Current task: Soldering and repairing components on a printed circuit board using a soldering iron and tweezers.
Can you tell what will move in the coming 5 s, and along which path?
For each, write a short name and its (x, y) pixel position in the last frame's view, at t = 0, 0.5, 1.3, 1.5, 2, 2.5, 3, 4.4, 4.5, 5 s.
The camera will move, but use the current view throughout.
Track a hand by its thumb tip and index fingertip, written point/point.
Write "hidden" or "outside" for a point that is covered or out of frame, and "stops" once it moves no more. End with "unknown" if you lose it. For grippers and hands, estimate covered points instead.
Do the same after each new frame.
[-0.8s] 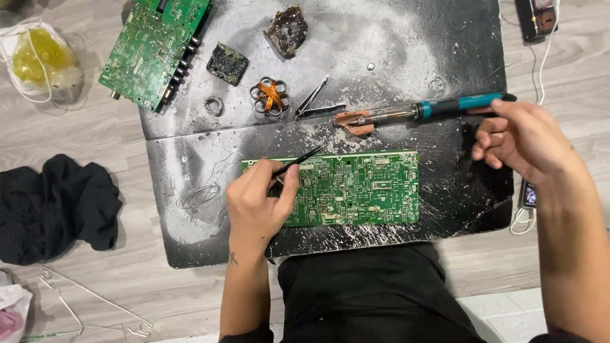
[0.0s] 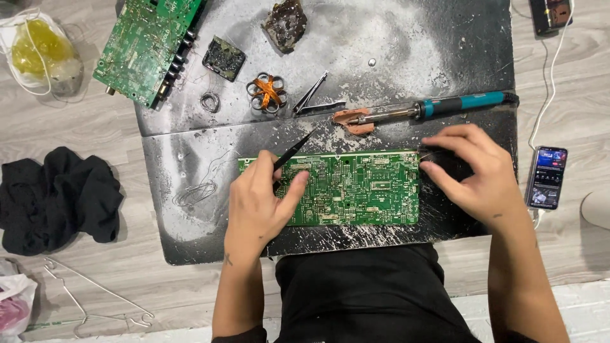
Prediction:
black tweezers: (293, 151) (329, 182) (331, 180) (331, 182) (330, 185) (329, 185) (328, 183) (332, 190) (330, 191) (326, 189)
long flat green circuit board: (329, 189) (325, 188) (325, 187) (326, 189) (325, 190) (324, 190) (323, 188) (322, 194) (320, 196) (323, 200)
left hand: (304, 173)/(280, 172) (347, 228)/(312, 188) (340, 224)/(312, 189) (337, 228)/(312, 191) (332, 230)/(311, 193) (333, 230)/(310, 193) (343, 225)/(310, 193) (345, 233)/(310, 199) (345, 232)/(310, 200) (345, 242)/(310, 200)
right hand: (427, 168)/(428, 143) (420, 185)/(419, 177) (424, 199)/(419, 193) (430, 185)/(425, 172) (424, 153)/(412, 142) (433, 178)/(417, 166) (429, 200)/(404, 182) (369, 187)/(362, 169) (368, 190)/(357, 170) (371, 204)/(374, 201)

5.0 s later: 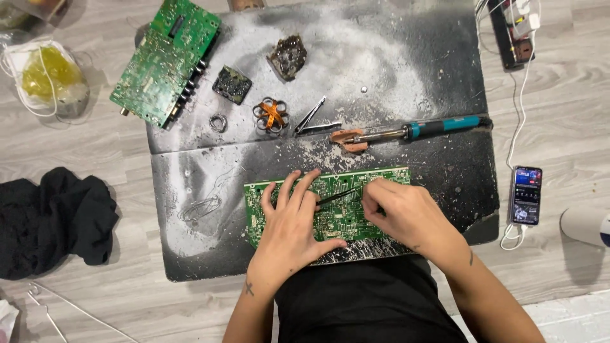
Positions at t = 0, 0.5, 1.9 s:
right hand: (372, 211)/(375, 208) (384, 210)/(383, 199) (503, 239)/(506, 218)

